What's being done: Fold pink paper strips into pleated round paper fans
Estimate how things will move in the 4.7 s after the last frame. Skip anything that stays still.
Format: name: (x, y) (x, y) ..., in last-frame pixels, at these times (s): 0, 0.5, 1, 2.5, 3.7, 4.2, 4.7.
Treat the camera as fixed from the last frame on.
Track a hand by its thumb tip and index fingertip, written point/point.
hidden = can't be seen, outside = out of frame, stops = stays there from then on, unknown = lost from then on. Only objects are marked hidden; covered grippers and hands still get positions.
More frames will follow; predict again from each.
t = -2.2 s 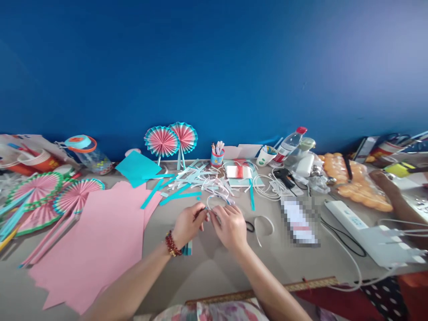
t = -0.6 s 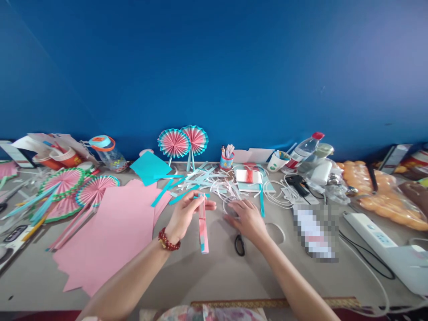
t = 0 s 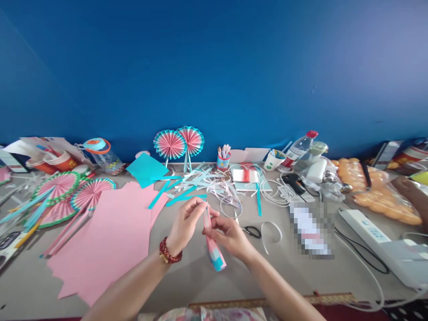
pleated pink paper fan with teal edges: (210, 236) (213, 228) (206, 226) (192, 215) (187, 225) (194, 219) (196, 213)
thin roll of double-sided tape: (231, 208) (231, 208) (231, 208) (211, 217) (214, 211) (223, 220) (242, 251)
left hand: (205, 202)/(208, 211) (208, 227)/(211, 209) (208, 227)/(205, 228) (196, 216)/(199, 217) (202, 222)/(198, 223) (197, 218)/(204, 218) (197, 215)/(203, 212)
right hand: (206, 229)/(207, 236) (211, 223)/(213, 227) (215, 219)/(213, 223) (211, 228)/(209, 226) (210, 225)/(208, 223) (221, 221)/(217, 223) (236, 247)/(236, 253)

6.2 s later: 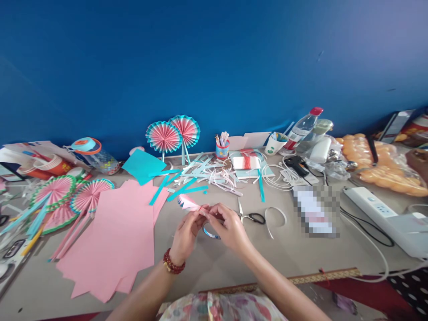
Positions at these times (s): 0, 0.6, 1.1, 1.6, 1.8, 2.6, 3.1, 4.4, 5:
pleated pink paper fan with teal edges: (201, 210) (201, 210) (200, 210) (196, 207) (194, 206) stops
thin roll of double-sided tape: (213, 228) (213, 228) (214, 227) (217, 235) (216, 241) (216, 237) (216, 235) (218, 240) (218, 242)
right hand: (209, 214)/(212, 220) (209, 214)/(212, 219) (208, 215)/(211, 220) (211, 217)/(204, 215) (211, 220)/(203, 214) (212, 221)/(208, 205) (211, 221)/(209, 201) (216, 224)/(214, 203) (217, 224)/(209, 215)

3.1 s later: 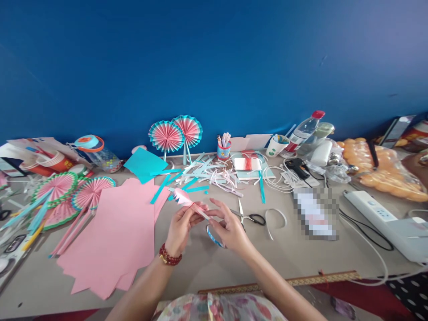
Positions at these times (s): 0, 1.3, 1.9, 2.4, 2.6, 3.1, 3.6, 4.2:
pleated pink paper fan with teal edges: (193, 205) (192, 205) (193, 204) (191, 203) (191, 203) (188, 202) (187, 204) (176, 221)
thin roll of double-sided tape: (217, 235) (219, 240) (219, 241) (217, 240) (217, 240) (216, 234) (222, 218) (229, 221)
left hand: (195, 206)/(201, 204) (195, 206)/(201, 204) (195, 205)/(202, 204) (193, 204)/(199, 203) (194, 205)/(199, 203) (199, 210)/(199, 201) (203, 221)/(204, 216) (208, 219)/(215, 214)
right hand: (212, 220)/(210, 201) (217, 224)/(215, 203) (218, 224)/(210, 215) (219, 229)/(204, 218) (218, 228)/(204, 215) (214, 222)/(209, 209) (213, 217)/(210, 215) (216, 220)/(214, 210)

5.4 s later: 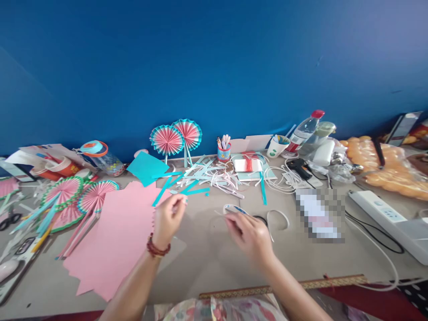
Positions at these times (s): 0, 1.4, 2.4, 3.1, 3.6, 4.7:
pleated pink paper fan with teal edges: (163, 218) (203, 220) (203, 208) (196, 220) (200, 229) (194, 222)
thin roll of double-sided tape: (236, 215) (230, 216) (230, 216) (228, 205) (216, 206) (231, 213)
left hand: (186, 202)/(189, 202) (196, 200)/(209, 204) (208, 210)/(208, 206) (196, 217)/(192, 220) (205, 212)/(205, 215) (195, 217)/(193, 223)
right hand: (231, 218)/(227, 219) (205, 214)/(208, 215) (225, 196)/(223, 199) (229, 215)/(228, 216) (218, 217)/(218, 218) (230, 204)/(225, 206)

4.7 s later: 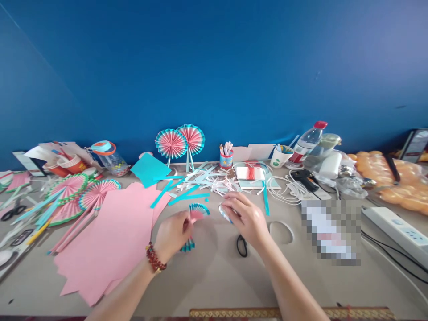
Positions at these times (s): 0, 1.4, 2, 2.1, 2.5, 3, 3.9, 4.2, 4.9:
pleated pink paper fan with teal edges: (191, 225) (193, 265) (193, 271) (193, 270) (193, 263) (190, 262) (185, 279) (184, 278) (186, 259)
thin roll of double-sided tape: (229, 215) (245, 273) (247, 276) (249, 277) (250, 269) (247, 266) (240, 268) (240, 263) (236, 253)
left hand: (192, 220)/(189, 226) (204, 260)/(204, 267) (208, 268)/(201, 272) (207, 267)/(201, 272) (203, 262)/(197, 266) (201, 263)/(195, 266) (199, 279)/(191, 287) (196, 277)/(186, 281) (205, 250)/(202, 253)
right hand: (229, 206)/(223, 208) (219, 259)/(223, 260) (219, 260)/(222, 263) (221, 257)/(223, 261) (227, 251)/(219, 257) (221, 256)/(214, 245) (219, 259)/(213, 255) (213, 257)/(218, 247) (208, 248)/(216, 241)

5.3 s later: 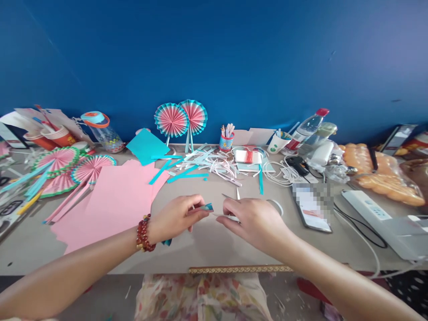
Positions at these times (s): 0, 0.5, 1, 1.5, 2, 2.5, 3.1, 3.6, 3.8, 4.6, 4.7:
pleated pink paper fan with teal edges: (187, 221) (186, 218) (186, 215) (187, 217) (187, 220) (190, 207) (197, 208) (201, 208) (201, 206) (197, 201) (199, 196)
thin roll of double-sided tape: (235, 217) (235, 213) (237, 207) (234, 194) (233, 196) (231, 206) (232, 211) (226, 220) (227, 213) (233, 219) (236, 224)
left hand: (210, 211)/(205, 215) (211, 206)/(207, 211) (212, 200)/(210, 207) (211, 197)/(210, 204) (209, 200)/(207, 208) (197, 186)/(199, 189) (206, 200)/(208, 197) (215, 212)/(212, 216) (206, 204)/(211, 206) (196, 199)/(194, 204) (197, 194)/(196, 200)
right hand: (222, 216)/(230, 215) (226, 208)/(226, 210) (228, 203)/(224, 200) (227, 205)/(219, 201) (227, 206)/(220, 204) (237, 202)/(233, 198) (232, 211)/(228, 206) (227, 214)/(228, 215) (231, 210)/(230, 213) (237, 211)/(238, 215) (237, 211)/(238, 215)

